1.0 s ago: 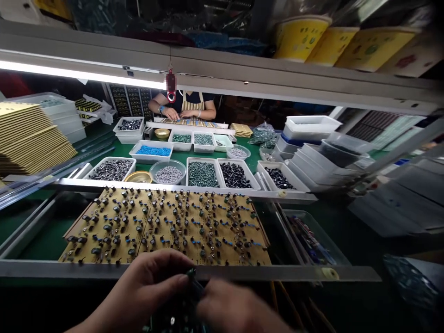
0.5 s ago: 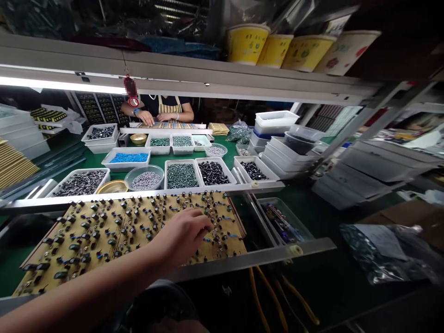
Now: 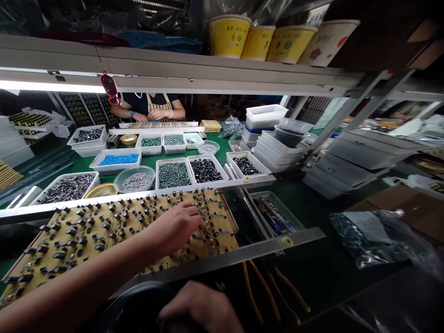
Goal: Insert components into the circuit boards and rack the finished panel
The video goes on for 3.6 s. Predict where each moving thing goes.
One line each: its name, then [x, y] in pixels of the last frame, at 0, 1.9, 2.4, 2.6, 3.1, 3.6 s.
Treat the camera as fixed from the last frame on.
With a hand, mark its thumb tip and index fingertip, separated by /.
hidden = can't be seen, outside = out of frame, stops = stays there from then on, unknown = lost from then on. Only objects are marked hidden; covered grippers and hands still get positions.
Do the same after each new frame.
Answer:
small dark green component: hidden [157, 280] [201, 254] [208, 243] stops
small dark green component: hidden hidden hidden hidden [221, 286] [240, 242]
left hand: [199, 222]/[202, 232] [154, 284]/[157, 277] [195, 249]/[202, 260] [204, 244]/[208, 251] [204, 243]/[204, 254] [200, 246]/[206, 253]

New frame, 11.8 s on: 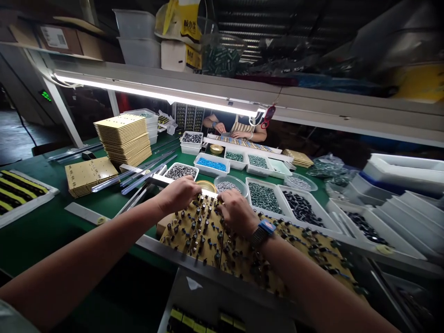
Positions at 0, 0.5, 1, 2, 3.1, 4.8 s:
yellow and black transformer: hidden hidden hidden [274, 311] [216, 211] [215, 213]
left hand: [203, 198]/[199, 197] [206, 200]/[201, 198] [206, 199]/[201, 197] [224, 331]/outside [186, 205]/[197, 200] [193, 208]/[204, 206]
right hand: [221, 205]/[219, 205] [225, 205]/[219, 206] [225, 223]/[218, 211] [283, 304]/[272, 282] [219, 217]/[214, 216] [217, 216]/[211, 216]

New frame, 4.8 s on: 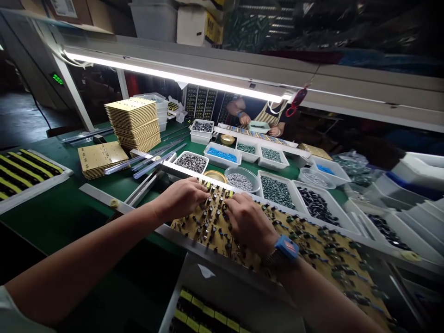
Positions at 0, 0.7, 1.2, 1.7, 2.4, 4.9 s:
yellow and black transformer: hidden hidden hidden [251, 280] [223, 218] [224, 222]
yellow and black transformer: hidden hidden [178, 252] [197, 210] [201, 206] [200, 210]
left hand: [206, 197]/[216, 196] [184, 293]/[190, 302] [178, 255]/[178, 243] [191, 211]/[203, 204] [198, 206]/[195, 216] [201, 211]/[202, 216]
right hand: [229, 206]/[223, 206] outside unknown

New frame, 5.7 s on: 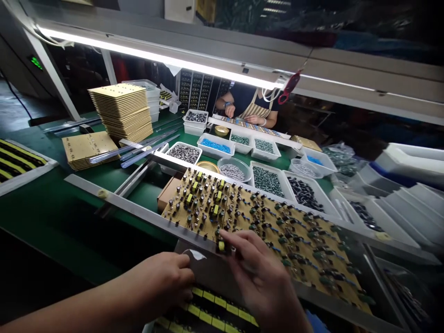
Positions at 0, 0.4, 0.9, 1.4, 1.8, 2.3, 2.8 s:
yellow and black transformer: [221, 245] [209, 225] [210, 224] [209, 226] [210, 227] stops
yellow and black transformer: hidden [171, 250] [182, 213] [184, 215] [183, 214] [183, 215] [186, 218]
left hand: [189, 289]/[186, 295] [170, 249]/[176, 245] [177, 214]/[190, 211] [183, 214]/[189, 220] [181, 214]/[189, 219] [183, 218]/[192, 219] unknown
right hand: [233, 254]/[222, 235] [215, 229]/[207, 219] [215, 227]/[206, 224] [213, 227]/[206, 225] [215, 234]/[207, 218] unknown

